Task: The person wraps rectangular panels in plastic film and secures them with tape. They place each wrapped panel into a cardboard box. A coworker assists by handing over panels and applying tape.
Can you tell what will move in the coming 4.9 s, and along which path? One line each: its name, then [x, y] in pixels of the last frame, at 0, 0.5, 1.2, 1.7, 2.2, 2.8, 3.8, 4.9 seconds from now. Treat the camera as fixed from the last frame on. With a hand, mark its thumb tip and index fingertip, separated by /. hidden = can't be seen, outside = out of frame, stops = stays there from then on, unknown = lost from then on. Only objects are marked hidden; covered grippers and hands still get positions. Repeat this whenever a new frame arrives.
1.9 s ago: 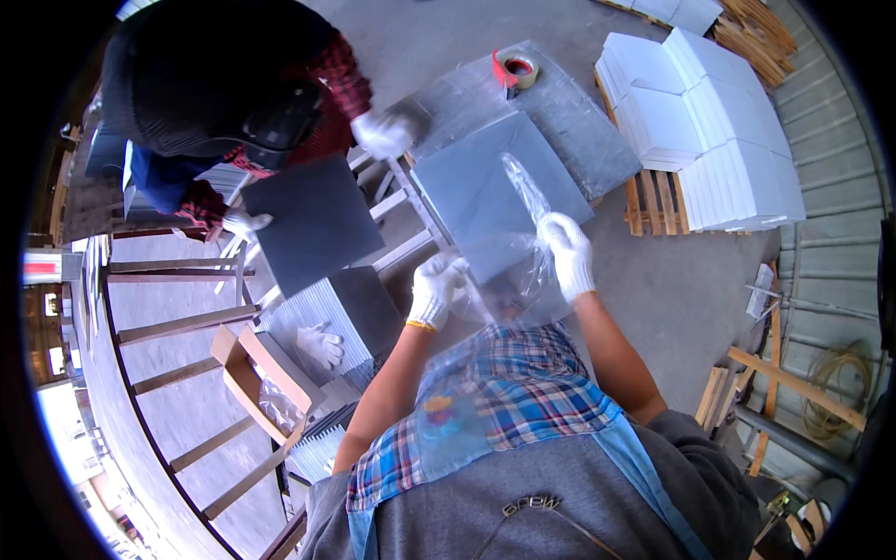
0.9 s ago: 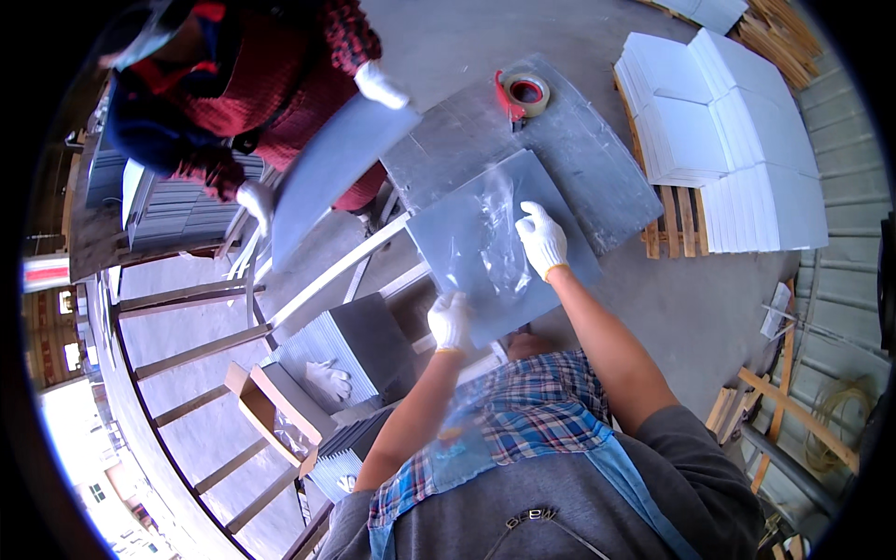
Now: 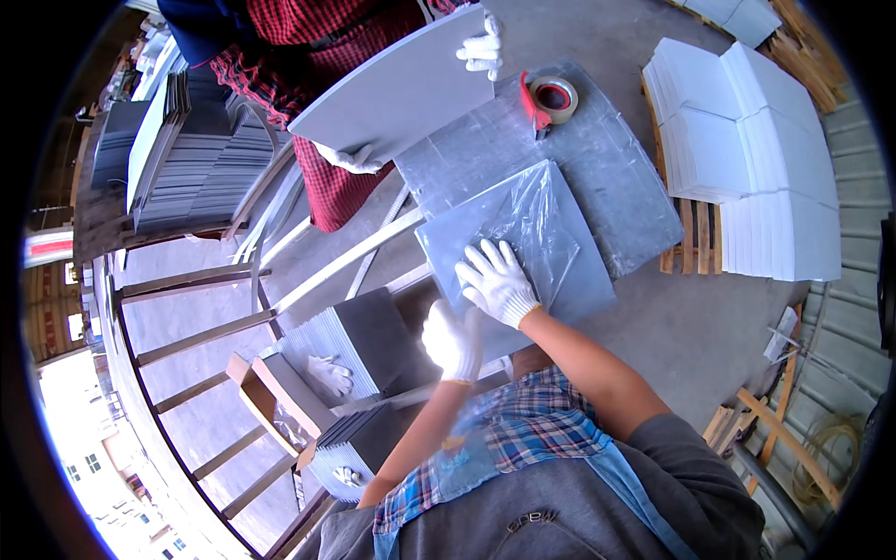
clear plastic film sheet: [518, 241] [523, 238] [525, 266] [515, 281] [504, 273] [488, 243] [526, 262] hidden
left hand: [465, 316]/[453, 309] [485, 248]/[479, 232] [507, 252]/[485, 220] [508, 250]/[484, 219] [504, 254]/[481, 231] [503, 259]/[500, 235] [518, 263]/[500, 226] [457, 299]/[451, 271]
right hand: [469, 289]/[462, 264] [487, 271]/[491, 243] [567, 270]/[590, 248] [559, 274]/[551, 258] [537, 265]/[536, 245] [405, 329]/[405, 304] [556, 305]/[547, 249] [589, 316]/[596, 246]

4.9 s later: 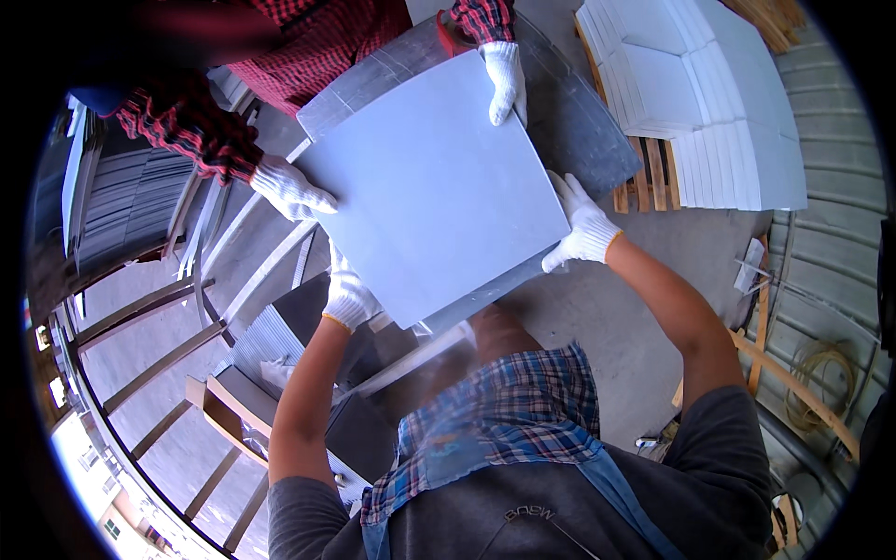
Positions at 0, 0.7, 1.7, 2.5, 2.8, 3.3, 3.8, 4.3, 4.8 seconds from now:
clear plastic film sheet: hidden hidden [250, 434] [253, 448] [253, 451] [253, 467] [261, 447] [309, 371] [430, 368]
left hand: [395, 269]/[385, 238] [375, 280]/[362, 251] [269, 444]/[268, 454] [274, 445]/[277, 448] [270, 457]/[270, 458] [259, 475]/[264, 471] [269, 468]/[273, 472] [265, 486]/[266, 484] [285, 393]/[288, 388]
right hand: [547, 264]/[543, 185] [582, 251]/[608, 209] [506, 313]/[512, 298] [390, 385]/[388, 358] [296, 450]/[285, 433] [271, 472]/[262, 459] [252, 430]/[255, 425] [335, 350]/[334, 351] [447, 343]/[446, 342]

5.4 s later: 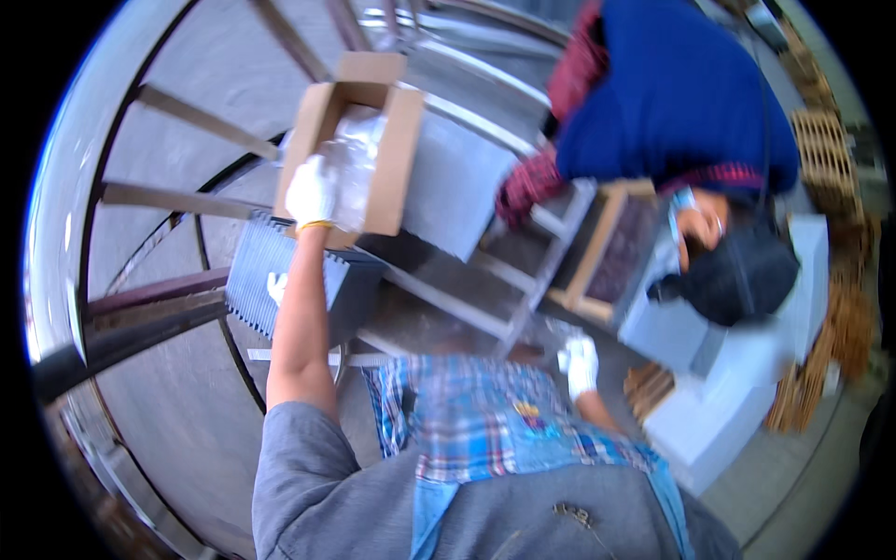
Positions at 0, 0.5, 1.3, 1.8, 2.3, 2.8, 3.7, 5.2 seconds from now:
clear plastic film sheet: [549, 336] [555, 347] [621, 380] [632, 371] [633, 376] [641, 371] [645, 339] [670, 305]
left hand: [330, 166]/[323, 162] [537, 344]/[560, 307] [606, 381]/[613, 377] [630, 358]/[627, 353] [630, 359]/[625, 347] [623, 352]/[621, 349] [639, 292]/[635, 291] [656, 270]/[649, 270]
right hand: [574, 339]/[571, 340] [586, 370]/[581, 365] [633, 399]/[629, 393] [654, 386]/[650, 382] [668, 368]/[670, 369] [664, 385]/[664, 381] [678, 349]/[678, 347] [698, 318]/[698, 319]

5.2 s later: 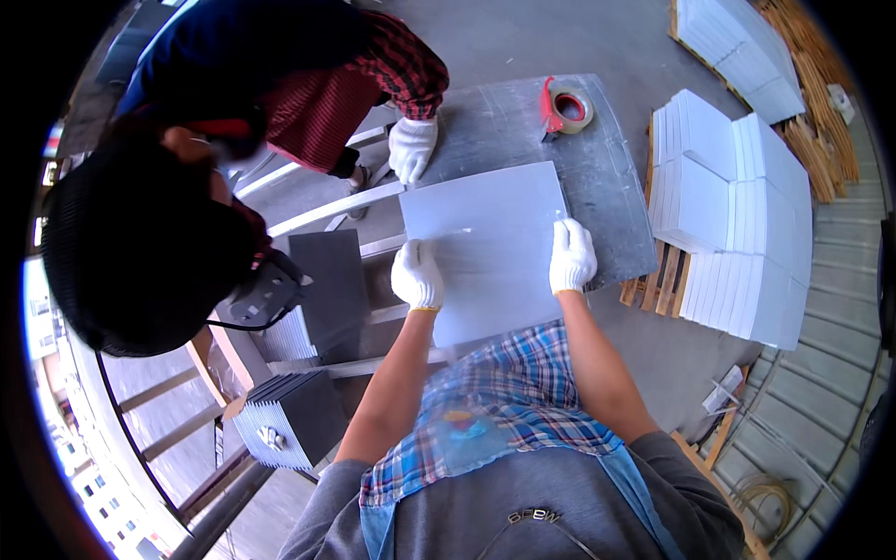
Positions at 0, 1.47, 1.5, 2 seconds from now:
clear plastic film sheet: [490, 252] [497, 236] [498, 233] [491, 239]
left hand: [427, 243]/[426, 248] [491, 244]/[470, 211] stops
right hand: [559, 224]/[564, 222] [551, 176]/[565, 172] [552, 175]/[569, 168] [492, 227]/[506, 199]

